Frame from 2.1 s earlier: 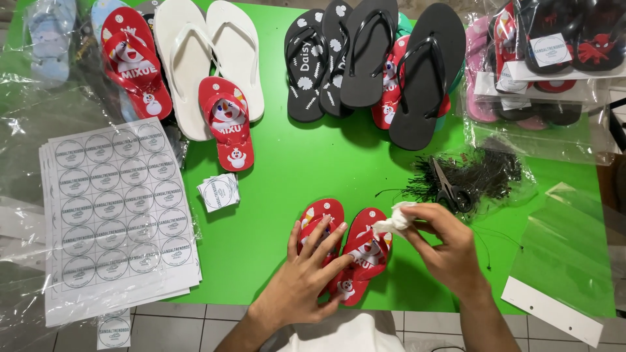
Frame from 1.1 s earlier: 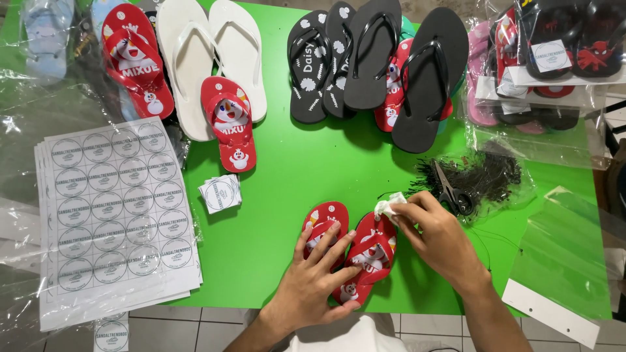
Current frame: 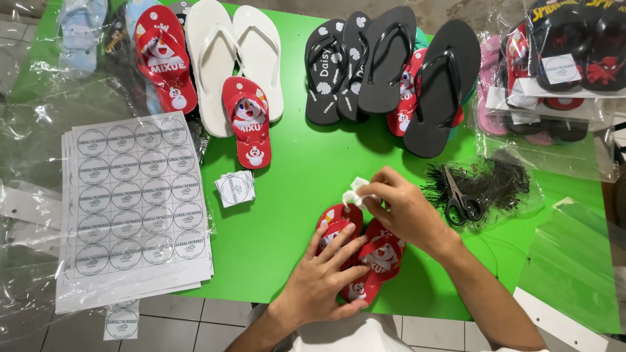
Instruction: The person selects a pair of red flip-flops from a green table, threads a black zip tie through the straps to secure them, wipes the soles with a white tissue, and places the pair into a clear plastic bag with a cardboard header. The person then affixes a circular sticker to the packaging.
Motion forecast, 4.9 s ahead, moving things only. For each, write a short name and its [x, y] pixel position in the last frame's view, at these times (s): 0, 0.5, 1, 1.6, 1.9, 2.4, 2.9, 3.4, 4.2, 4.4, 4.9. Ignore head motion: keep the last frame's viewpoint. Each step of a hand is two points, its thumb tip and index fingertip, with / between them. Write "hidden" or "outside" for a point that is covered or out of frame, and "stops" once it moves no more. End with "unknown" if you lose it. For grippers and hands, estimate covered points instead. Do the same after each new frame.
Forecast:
red Mixue flip-flop: [337, 237] [337, 235] [327, 226] [327, 224] [327, 223] [326, 240] [327, 234] [326, 234] [326, 237] [327, 228] [334, 220]
red Mixue flip-flop: [377, 259] [376, 257] [368, 228] [369, 226] [370, 225] [355, 232] [355, 232] [355, 232] [355, 232] [355, 232] [390, 239]
crumpled white tissue: [356, 193] [374, 191] [373, 234] [359, 275] [359, 273] [343, 246] [312, 279] [314, 276] [377, 273] [401, 255] [402, 251]
left hand: [368, 301]/[367, 270] [369, 299]/[367, 267] [383, 294]/[361, 234] [381, 287]/[360, 229] [382, 284]/[359, 224] [343, 296]/[307, 226] [335, 292]/[305, 230] [342, 293]/[306, 231] [345, 298]/[312, 226] [354, 268]/[340, 239] [361, 241]/[362, 228]
right hand: [365, 200]/[360, 194] [383, 199]/[377, 192] [378, 252]/[373, 237] [367, 286]/[367, 280] [367, 284]/[364, 275] [351, 256]/[345, 239] [320, 289]/[311, 279] [327, 284]/[313, 278] [392, 283]/[380, 275] [408, 264]/[407, 253] [408, 260]/[408, 250]

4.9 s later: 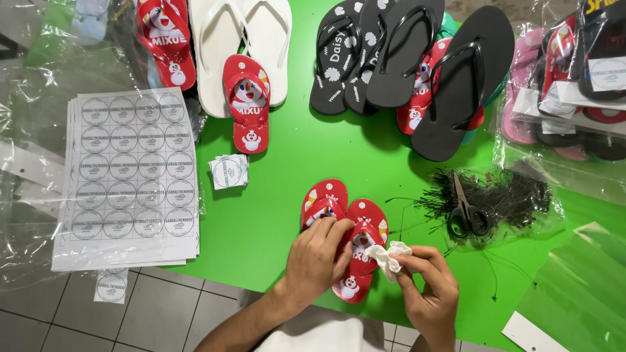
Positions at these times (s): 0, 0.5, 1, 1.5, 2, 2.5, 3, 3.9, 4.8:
red Mixue flip-flop: [323, 215] [320, 175] [320, 177] [321, 172] [315, 167] [320, 169] [327, 176] [327, 179] [326, 181]
red Mixue flip-flop: [361, 248] [353, 211] [331, 216] [342, 194] [334, 180] [337, 181] [350, 181] [348, 191] [356, 197]
crumpled white tissue: [388, 257] [424, 227] [371, 179] [376, 188] [369, 212] [353, 214] [323, 220] [362, 192] [393, 183]
left hand: [348, 241]/[350, 228] [321, 171]/[347, 171] [322, 192]/[350, 186] [320, 183]/[347, 179] [306, 159]/[349, 168] [325, 182]/[349, 183] [319, 157]/[364, 166] [309, 163]/[342, 167] [297, 182]/[320, 182]
right hand: [393, 268]/[394, 257] [434, 241]/[436, 227] [374, 193]/[370, 179] [386, 201]/[381, 190] [379, 221]/[366, 216] [359, 222]/[346, 220] [331, 232]/[319, 225] [375, 206]/[362, 198] [402, 188]/[390, 192]

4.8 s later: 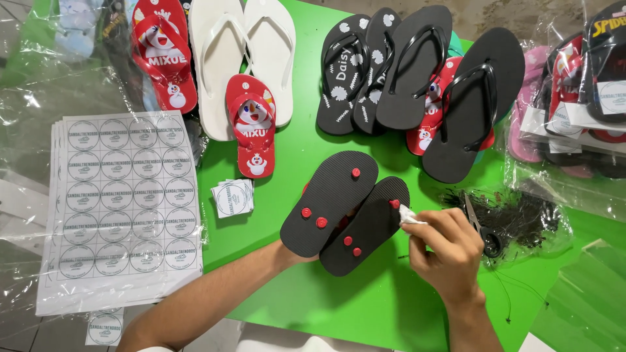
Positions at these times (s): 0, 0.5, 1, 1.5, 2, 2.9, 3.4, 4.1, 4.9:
red Mixue flip-flop: [329, 202] [329, 206] [349, 232] [350, 230] [354, 234] [359, 233] [354, 231] [353, 236] [353, 231]
red Mixue flip-flop: [367, 227] [367, 229] [371, 262] [372, 263] [370, 271] [378, 266] [375, 262] [385, 260] [396, 233]
crumpled white tissue: [409, 216] [405, 235] [374, 232] [384, 244] [363, 250] [390, 243] [378, 245] [422, 229] [360, 253]
left hand: [298, 205]/[323, 204] [330, 207]/[356, 203] [359, 226]/[378, 215] [352, 230]/[370, 214] [303, 227]/[320, 209] [339, 246]/[353, 213] [349, 259]/[360, 213] [344, 265]/[359, 228] [310, 248]/[324, 219]
right hand: [418, 221]/[406, 226] [418, 234]/[408, 244] [383, 246]/[379, 233] [394, 255]/[383, 246] [379, 269]/[366, 257] [404, 264]/[386, 252] [393, 261]/[380, 249] [451, 237]/[430, 233] [376, 275]/[360, 261]

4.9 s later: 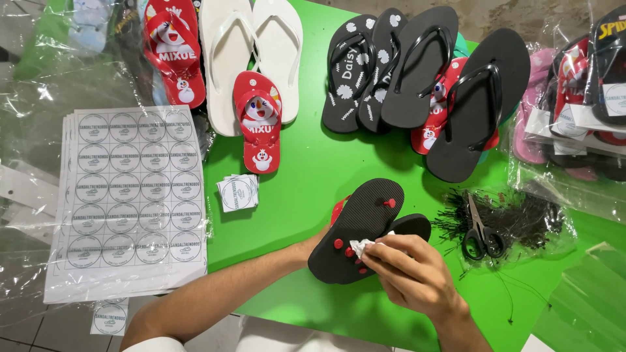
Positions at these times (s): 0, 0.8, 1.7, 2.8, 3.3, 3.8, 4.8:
red Mixue flip-flop: [355, 229] [357, 238] [353, 235] [341, 219] [339, 214] [333, 206] [332, 207]
red Mixue flip-flop: [398, 232] [387, 263] [373, 267] [369, 247] [377, 230] [374, 222] [373, 222]
crumpled white tissue: [363, 247] [422, 205] [364, 229] [372, 220] [370, 225] [360, 239] [368, 232]
left hand: [312, 245]/[327, 217] [315, 249]/[329, 227] [310, 241]/[324, 224] [304, 232]/[317, 221] [304, 230]/[317, 222] [302, 227]/[315, 221] [330, 211]/[343, 210]
right hand: [378, 269]/[363, 255] [451, 217]/[427, 207] [388, 247]/[365, 228] [380, 245]/[365, 231] [387, 248]/[363, 235] [392, 254]/[365, 245] [393, 257]/[368, 242]

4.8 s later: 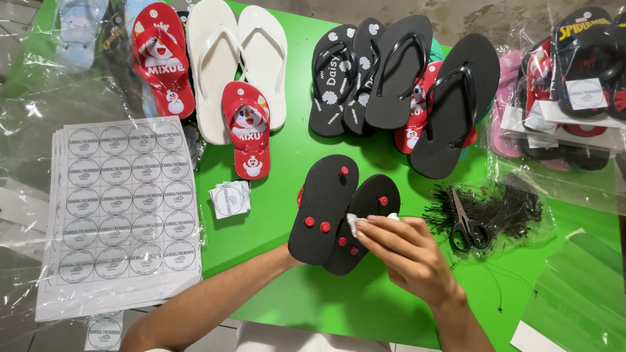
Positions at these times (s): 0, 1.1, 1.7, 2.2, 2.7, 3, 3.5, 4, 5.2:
red Mixue flip-flop: [324, 208] [303, 211] [309, 231] [304, 234] [307, 235] [304, 241] stops
red Mixue flip-flop: [365, 221] [345, 255] [360, 265] [354, 267] stops
crumpled white tissue: [357, 224] [511, 251] [512, 267] stops
clear plastic bag with white header: [574, 295] [574, 295] [574, 295] [574, 295] [578, 311] outside [548, 233] [346, 239] [363, 244]
left hand: [322, 212]/[335, 210] [316, 233]/[324, 232] [341, 258]/[335, 245] [331, 270]/[329, 240] [325, 278]/[323, 257] [310, 280]/[307, 258] [315, 301]/[318, 280] [338, 317]/[318, 264] [339, 322]/[337, 309]
right hand: [383, 248]/[358, 235] [501, 266]/[511, 240] [380, 307]/[381, 281] [504, 327]/[512, 302] outside/[557, 337] outside [467, 306]/[500, 277] [357, 316]/[354, 279] [368, 314]/[362, 295]

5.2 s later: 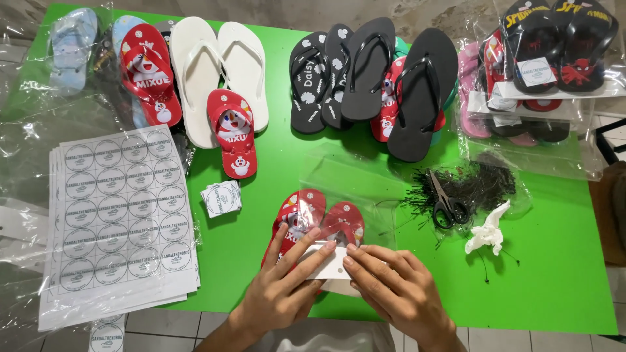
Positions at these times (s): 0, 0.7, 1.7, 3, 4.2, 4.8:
red Mixue flip-flop: [293, 227] [293, 227] [293, 227] [328, 263] [360, 299] [349, 296]
red Mixue flip-flop: [340, 233] [340, 233] [318, 253] [364, 234] [377, 254] [374, 256]
clear plastic bag with white header: [344, 217] [315, 197] [287, 188] [278, 174] [296, 174] [317, 185]
left hand: [325, 286]/[324, 277] [264, 252]/[274, 250] [248, 245]/[262, 235] [249, 235]/[261, 234] [287, 233]/[294, 232] [336, 266]/[318, 246]
right hand: [353, 279]/[345, 260] [310, 311]/[316, 267] [278, 297]/[290, 252] [339, 283]/[333, 254] [362, 330]/[367, 287] [357, 337]/[358, 278]

